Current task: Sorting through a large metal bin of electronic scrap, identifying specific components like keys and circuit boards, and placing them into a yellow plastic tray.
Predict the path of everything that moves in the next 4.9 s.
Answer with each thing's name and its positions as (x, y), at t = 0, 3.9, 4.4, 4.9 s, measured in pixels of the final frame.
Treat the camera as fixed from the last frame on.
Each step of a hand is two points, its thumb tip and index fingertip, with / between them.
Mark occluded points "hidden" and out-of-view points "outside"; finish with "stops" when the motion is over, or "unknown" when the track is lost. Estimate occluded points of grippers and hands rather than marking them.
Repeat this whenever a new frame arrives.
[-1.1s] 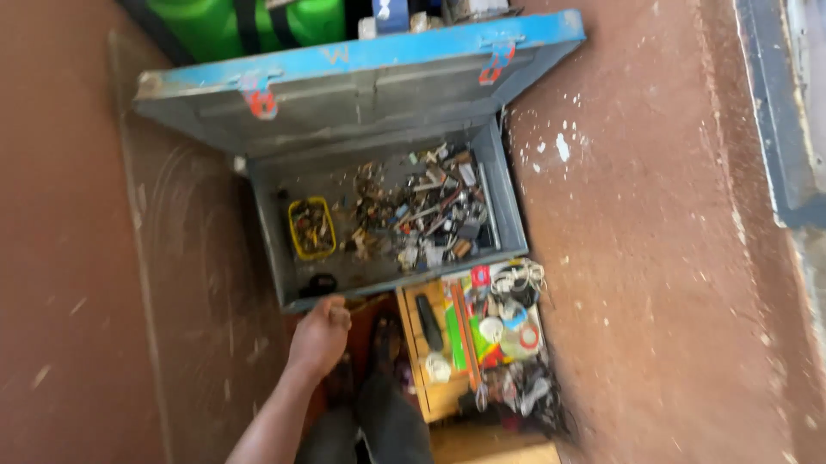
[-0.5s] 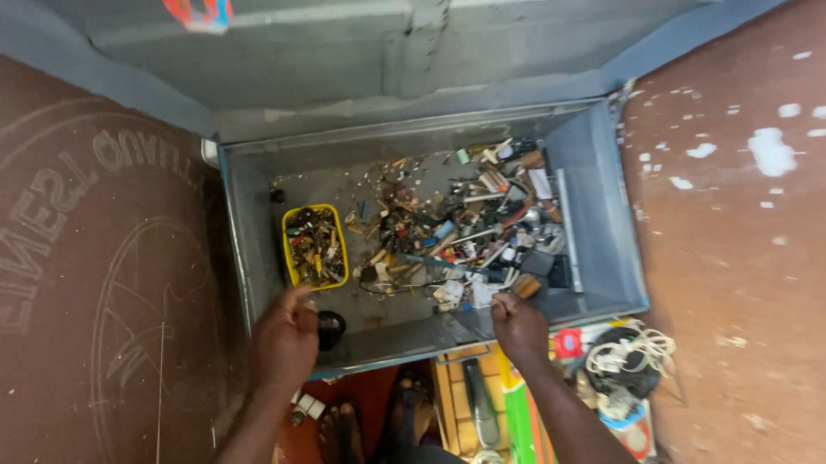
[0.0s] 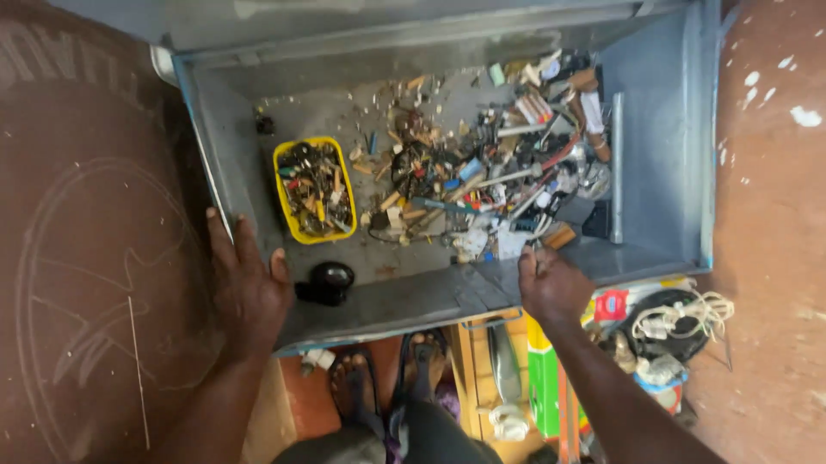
right hand: (523, 252)/(534, 273) outside (821, 345)/outside outside

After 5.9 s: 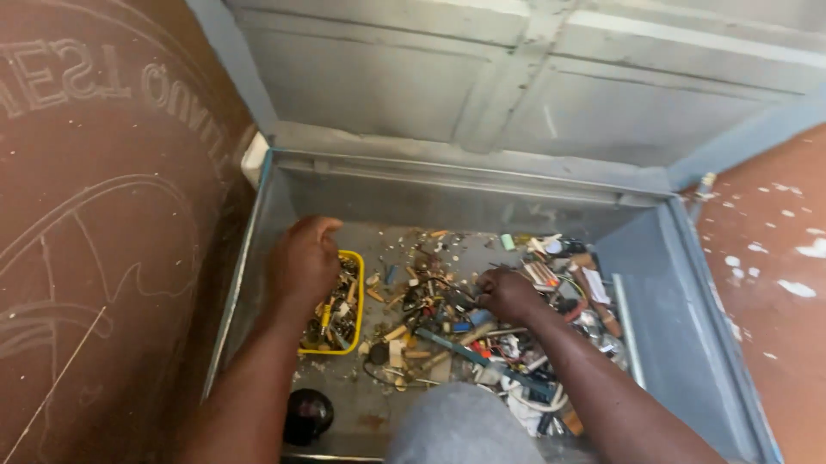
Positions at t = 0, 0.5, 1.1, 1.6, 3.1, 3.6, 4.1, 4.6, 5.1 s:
black cable with plug: hidden hidden (514, 226) (488, 268) outside outside stops
left hand: (328, 238)/(340, 225) (341, 271)/(344, 258) (359, 274)/(360, 263) (361, 276)/(364, 263) (341, 283)/(353, 272) (350, 287)/(356, 274) (351, 283)/(356, 272) (357, 280)/(362, 274) (362, 282)/(369, 272)
right hand: (476, 300)/(479, 286) (451, 273)/(450, 276) (525, 229)/(524, 228) (483, 319)/(481, 288) outside (707, 386)/(695, 353) (557, 322)/(566, 325) (540, 328)/(534, 300) (536, 322)/(532, 314)

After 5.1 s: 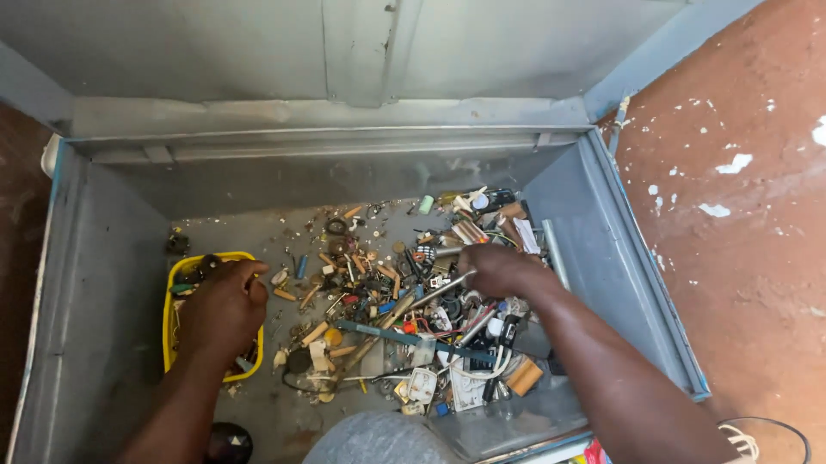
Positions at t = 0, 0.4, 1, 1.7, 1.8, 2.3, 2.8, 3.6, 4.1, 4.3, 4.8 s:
brass door latch: hidden hidden hidden (397, 268) (407, 245) (413, 228) (407, 229) (453, 133) (465, 116) stops
long metal rod: (441, 289) (505, 278) (461, 308) stops
right hand: (466, 288)/(463, 279) (518, 247)/(535, 261) (363, 363)/(343, 332) (409, 275)/(403, 255) (415, 254)/(407, 237) (436, 212)/(418, 211) (426, 217)/(420, 219) (475, 140)/(476, 134) (502, 110)/(490, 126) (463, 187)/(455, 174) (379, 298)/(383, 270)

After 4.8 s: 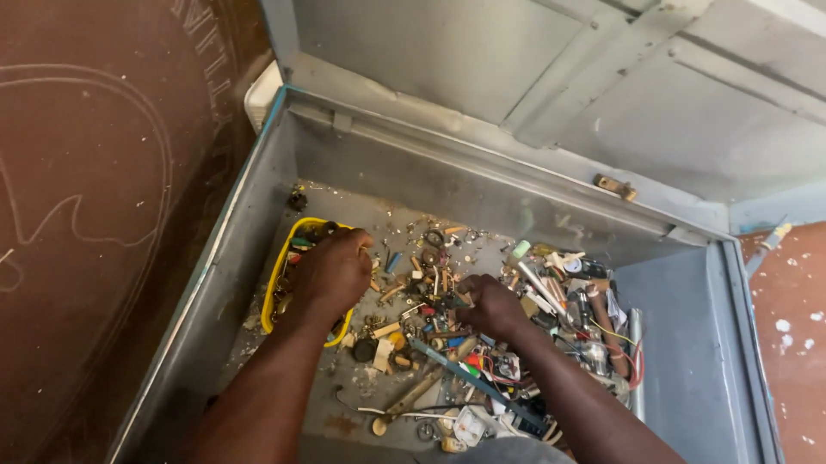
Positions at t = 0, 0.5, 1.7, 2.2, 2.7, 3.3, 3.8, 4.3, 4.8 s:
left hand: (362, 251)/(371, 245) (359, 249)/(365, 241) (339, 237)/(346, 228) (386, 250)/(396, 240) (400, 282)/(409, 269) (390, 283)/(397, 261) (384, 276)/(396, 257) (302, 238)/(310, 223) (296, 265)/(295, 273)
right hand: (453, 321)/(462, 296) (471, 297)/(469, 283) (411, 331)/(405, 324) (463, 294)/(461, 277) (442, 311)/(433, 298) (464, 294)/(459, 280) (417, 332)/(425, 273) (409, 328)/(424, 310) (441, 304)/(440, 284)

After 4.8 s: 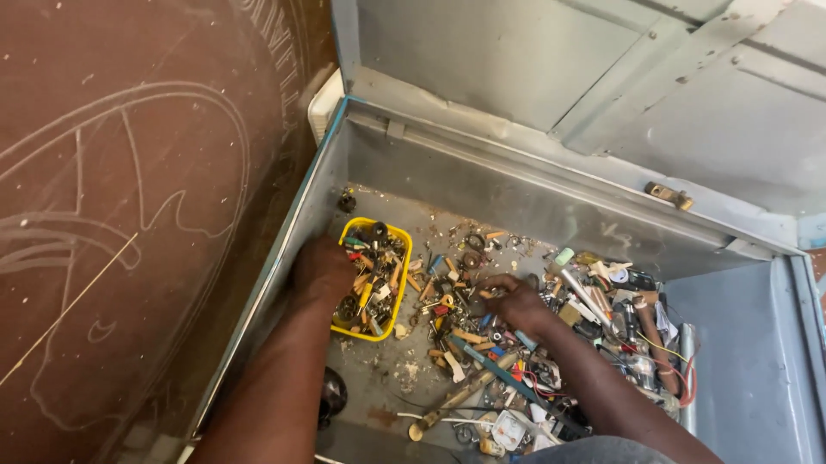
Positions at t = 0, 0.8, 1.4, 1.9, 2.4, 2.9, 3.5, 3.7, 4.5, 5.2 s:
yellow plastic tray: (366, 278) (399, 275) (410, 283) (410, 283) (410, 283) (401, 278) (407, 279) (405, 279) stops
small yellow-handled screwdriver: hidden (415, 284) (541, 298) outside hidden hidden hidden hidden hidden hidden
left hand: (341, 261)/(339, 269) (395, 252)/(396, 242) (519, 295)/(527, 281) (536, 306)/(526, 323) (358, 214)/(368, 209) (409, 275)/(413, 270) (402, 291)/(397, 285) (393, 268)/(393, 275) (381, 243)/(377, 259) (376, 246)/(374, 252)
right hand: (479, 304)/(478, 285) (503, 271)/(500, 262) (578, 318)/(561, 298) outside (650, 434)/(637, 417) (473, 310)/(465, 297) (454, 348)/(440, 349) (471, 316)/(464, 311) (498, 295)/(490, 282) (450, 352)/(471, 297)

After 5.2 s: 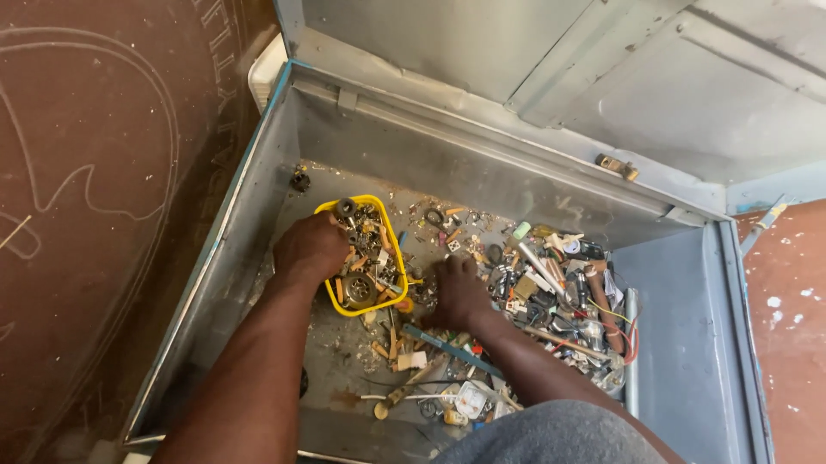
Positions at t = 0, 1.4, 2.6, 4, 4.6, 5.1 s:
yellow plastic tray: (361, 255) (360, 254) (340, 258) stops
left hand: (336, 223)/(335, 230) (322, 231)/(315, 235) (303, 233)/(296, 231) (311, 248)/(302, 235) stops
right hand: (416, 327)/(436, 272) (375, 260)/(368, 243) (414, 243)/(404, 228) (372, 242)/(361, 224) (458, 238)/(456, 226) (416, 297)/(416, 274)

